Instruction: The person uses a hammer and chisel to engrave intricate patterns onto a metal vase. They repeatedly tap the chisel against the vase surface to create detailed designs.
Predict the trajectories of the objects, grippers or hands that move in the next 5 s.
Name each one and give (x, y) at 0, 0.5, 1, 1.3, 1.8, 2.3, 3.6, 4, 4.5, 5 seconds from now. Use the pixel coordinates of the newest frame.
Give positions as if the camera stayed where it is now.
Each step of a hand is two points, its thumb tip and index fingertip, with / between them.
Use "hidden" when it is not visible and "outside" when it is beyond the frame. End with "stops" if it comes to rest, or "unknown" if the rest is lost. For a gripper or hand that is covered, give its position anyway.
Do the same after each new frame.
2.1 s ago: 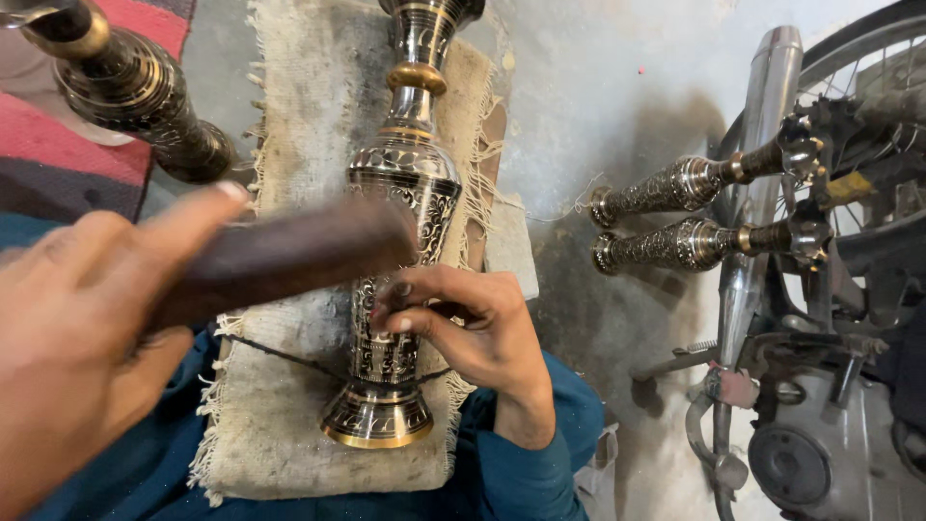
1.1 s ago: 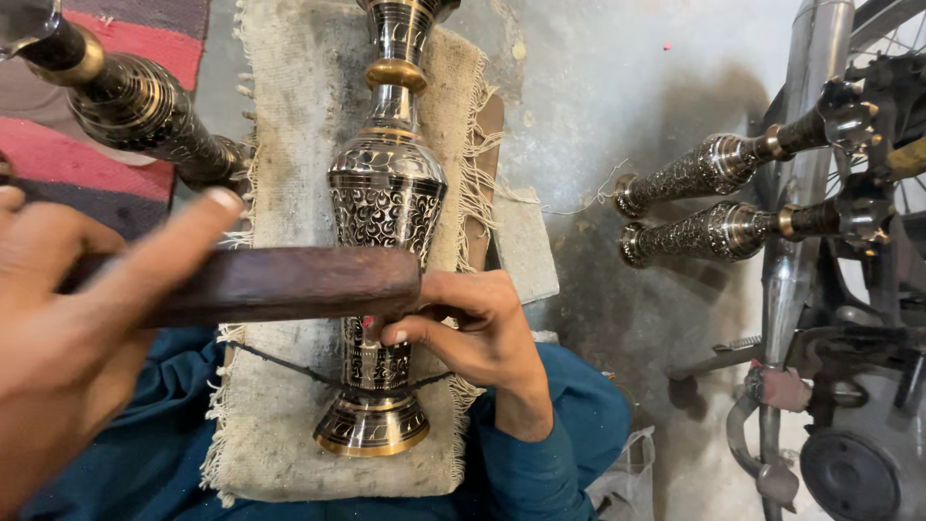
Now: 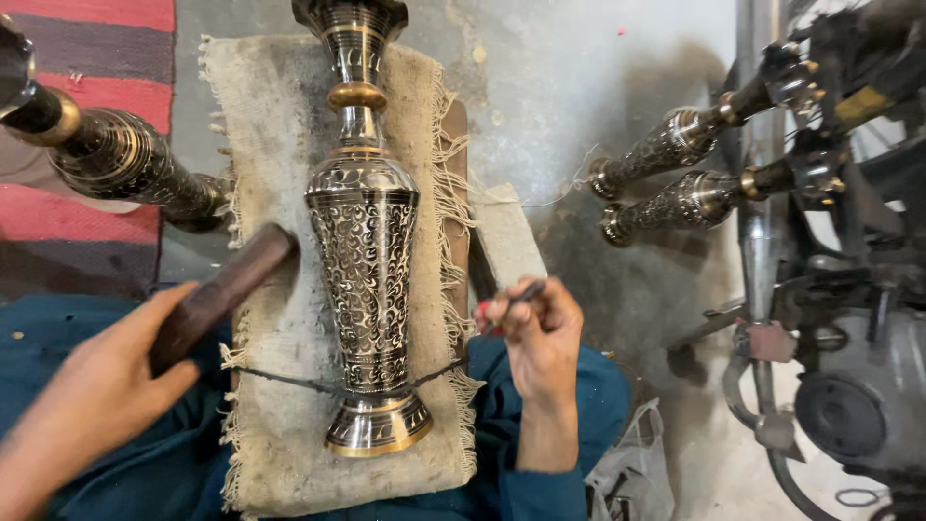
dark wooden mallet stick: (188, 321) (173, 343) (173, 343) (173, 343) (197, 325) (236, 374) (214, 359) (224, 358) (225, 355) (218, 346)
small metal chisel: (514, 304) (518, 381) (508, 391) (516, 364) (359, 331) (342, 329) stops
engraved metal vase: (363, 239) (376, 235) (383, 251) (384, 251) (369, 254) stops
left hand: (202, 355)/(199, 268) (446, 420)/(449, 396) (435, 460)/(451, 432) (440, 468)/(444, 453) (228, 337)/(185, 271) (245, 430)/(216, 351) (220, 400)/(200, 294) (222, 396)/(208, 294) (219, 396)/(209, 294) (216, 389)/(196, 287)
right hand: (521, 312)/(513, 296) (528, 380)/(523, 365) (512, 390)/(513, 364) (514, 364)/(520, 335) (358, 352)/(350, 312) (344, 348)/(346, 307) (348, 347)/(349, 303) (349, 350)/(353, 308) (351, 347)/(348, 310) (352, 348)/(349, 317)

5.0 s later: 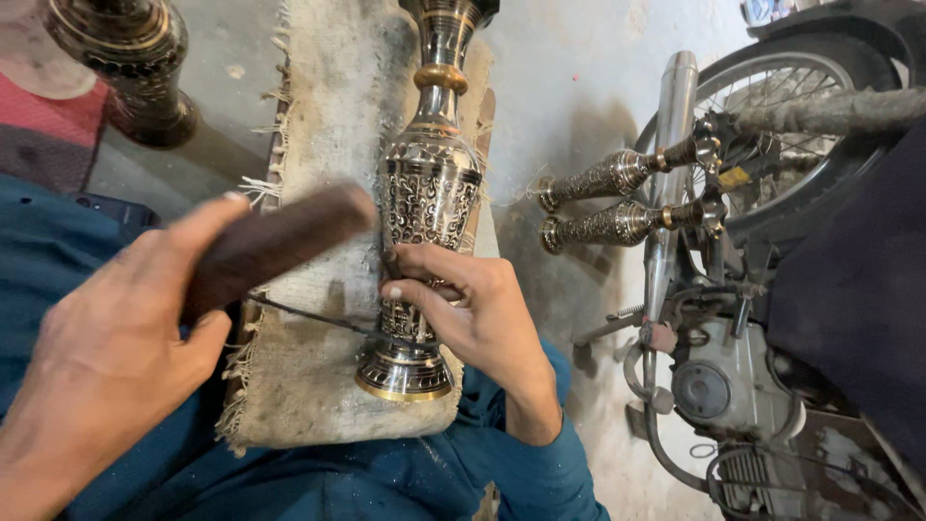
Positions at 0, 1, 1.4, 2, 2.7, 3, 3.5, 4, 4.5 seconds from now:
dark wooden mallet stick: (231, 269) (240, 277) (244, 270) (234, 263) (212, 256) (247, 276) (235, 270) (231, 262) (221, 258)
small metal chisel: (391, 268) (393, 280) (397, 274) (401, 277) (403, 279) (400, 288) (403, 286) (407, 281) (412, 284)
left hand: (219, 316)/(225, 201) (217, 314)/(241, 205) (216, 322)/(248, 206) (230, 304)/(240, 186) (209, 316)/(243, 193) (208, 320)/(260, 203) (195, 309)/(261, 209) (198, 300)/(266, 200) (189, 304)/(258, 179)
right hand: (395, 288)/(393, 259) (402, 295)/(396, 265) (406, 294)/(397, 260) (408, 300)/(405, 262) (409, 298)/(405, 267) (407, 301)/(408, 267) (408, 303)/(408, 267) (411, 302)/(411, 267) (416, 304)/(414, 267)

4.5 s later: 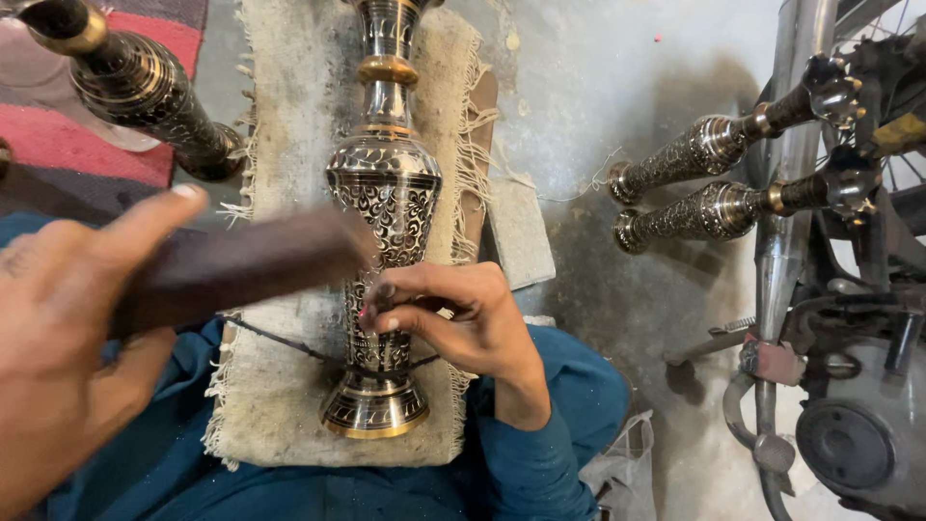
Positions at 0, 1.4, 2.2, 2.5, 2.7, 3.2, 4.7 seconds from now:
dark wooden mallet stick: (195, 281) (259, 219) (152, 283) (190, 262) (207, 286) (235, 321) (213, 286)
small metal chisel: (378, 301) (517, 334) (446, 305) (376, 293) (358, 281) stops
left hand: (158, 326)/(193, 205) (242, 315)/(244, 241) (407, 451)/(424, 436) (235, 279)/(210, 214) (223, 322)/(218, 263) (245, 369)/(240, 282) (231, 330)/(223, 221)
right hand: (385, 323)/(378, 282) (526, 335)/(524, 317) (444, 307)/(446, 278) (372, 315)/(369, 278) (358, 303)/(357, 264) (358, 301)/(367, 260) (358, 301)/(360, 271)

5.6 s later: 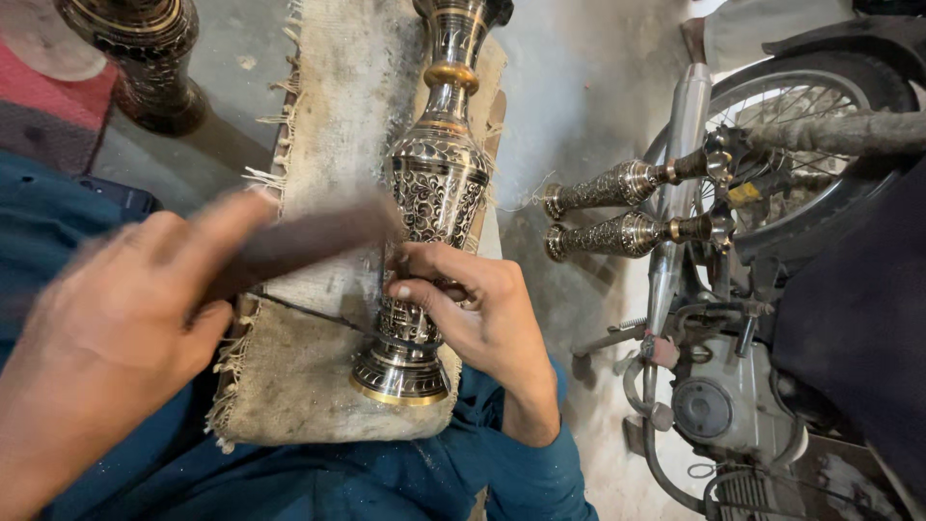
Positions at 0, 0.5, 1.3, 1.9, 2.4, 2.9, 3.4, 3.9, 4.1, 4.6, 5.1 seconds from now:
dark wooden mallet stick: (246, 260) (242, 260) (248, 245) (252, 247) (253, 234) (281, 258) (268, 248) (274, 239) (281, 239) (283, 231) (142, 204)
small metal chisel: (398, 269) (405, 275) (406, 274) (409, 277) (409, 280) (406, 289) (413, 282) (413, 283) (411, 292) (401, 303) (483, 336)
left hand: (223, 304)/(241, 179) (219, 306)/(256, 190) (217, 299)/(251, 183) (224, 286)/(272, 177) (223, 289)/(273, 176) (227, 283)/(287, 170) (193, 278)/(279, 181) (192, 274)/(292, 169) (205, 259)/(309, 171) (205, 229)/(323, 157) (131, 265)/(155, 152)
right hand: (403, 287)/(401, 262) (401, 293)/(407, 263) (408, 294)/(405, 261) (407, 300)/(406, 264) (409, 300)/(408, 266) (409, 300)/(413, 265) (409, 304)/(408, 269) (413, 302)/(410, 270) (412, 306)/(407, 274) (408, 307)/(409, 274) (489, 349)/(492, 333)

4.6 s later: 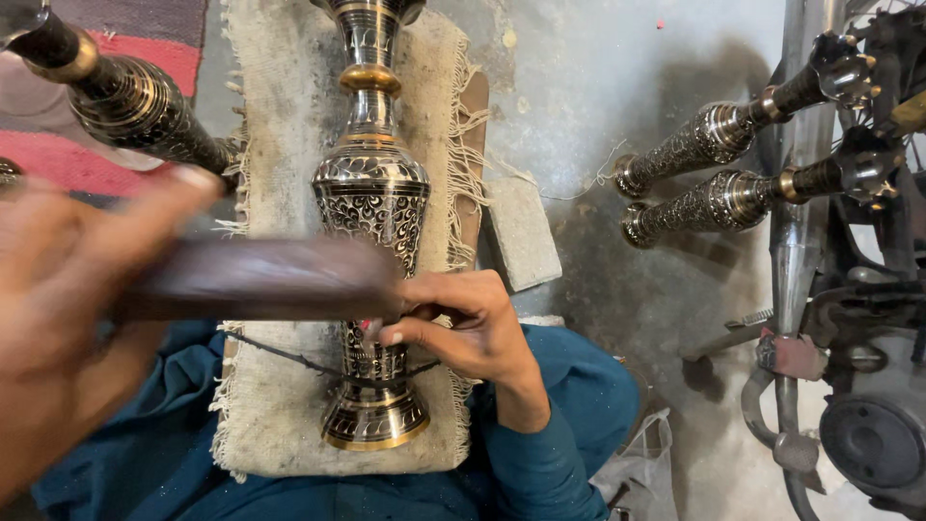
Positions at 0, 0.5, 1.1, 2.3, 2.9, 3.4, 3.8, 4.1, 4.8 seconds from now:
dark wooden mallet stick: (203, 281) (159, 266) (160, 309) (188, 303) (208, 305) (207, 304) (211, 300) (187, 299) (178, 290)
small metal chisel: (378, 330) (466, 360) hidden (371, 290) stops
engraved metal vase: (370, 224) (370, 224) (393, 221) (378, 219) stops
left hand: (154, 287)/(232, 200) (167, 316)/(169, 219) (462, 445)/(471, 399) (233, 318)/(221, 245) (241, 355)/(231, 256) (223, 350)/(232, 241) (219, 340)/(215, 229) (204, 334)/(201, 228) (197, 335)/(210, 228)
right hand: (387, 333)/(383, 298) (475, 375)/(477, 356) outside (371, 315)/(366, 271) (367, 307)/(366, 269) (363, 312)/(363, 277) (362, 315)/(360, 274) (367, 312)/(358, 275) (365, 317)/(367, 276)

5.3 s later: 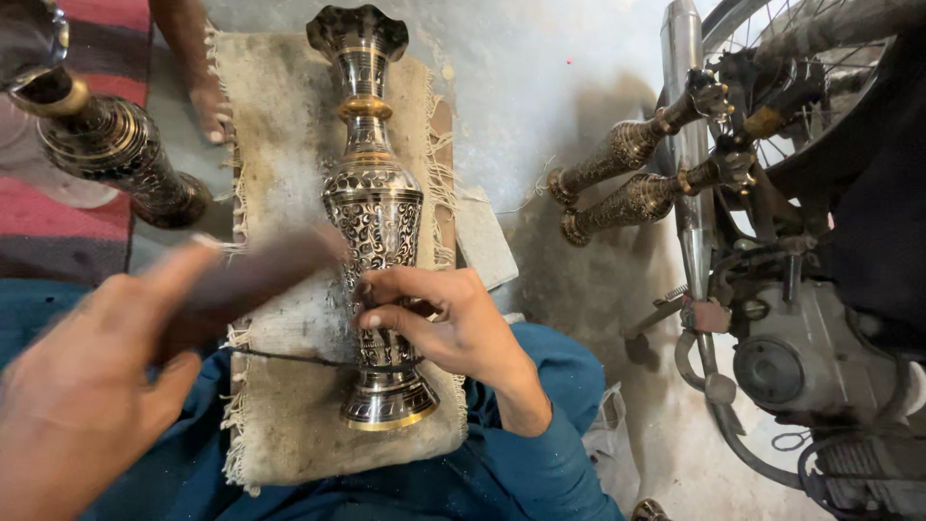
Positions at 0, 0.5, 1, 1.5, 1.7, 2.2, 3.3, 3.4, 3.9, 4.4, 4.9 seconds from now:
dark wooden mallet stick: (210, 304) (214, 302) (216, 301) (198, 295) (213, 297) (208, 288) (130, 302) (174, 325) (156, 345) (156, 345) (234, 343)
small metal chisel: (365, 298) (371, 301) (378, 302) (374, 306) (377, 307) (377, 306) (493, 291) (500, 306) (498, 310) (399, 290) (374, 293)
left hand: (188, 352)/(198, 240) (177, 349)/(214, 238) (186, 340)/(219, 237) (180, 343)/(221, 229) (170, 344)/(225, 230) (172, 339)/(225, 229) (150, 347)/(141, 261) (168, 362)/(171, 271) (462, 429)/(461, 397) (311, 342)/(308, 331) (260, 397)/(237, 329)
right hand: (372, 320)/(365, 282) (376, 320)/(370, 286) (381, 320)/(376, 285) (383, 327)/(377, 290) (384, 323)/(378, 284) (384, 328)/(374, 300) (498, 293)/(493, 277) (505, 310)/(502, 296) (495, 311)/(503, 290) (400, 310)/(394, 282) (376, 311)/(373, 277)

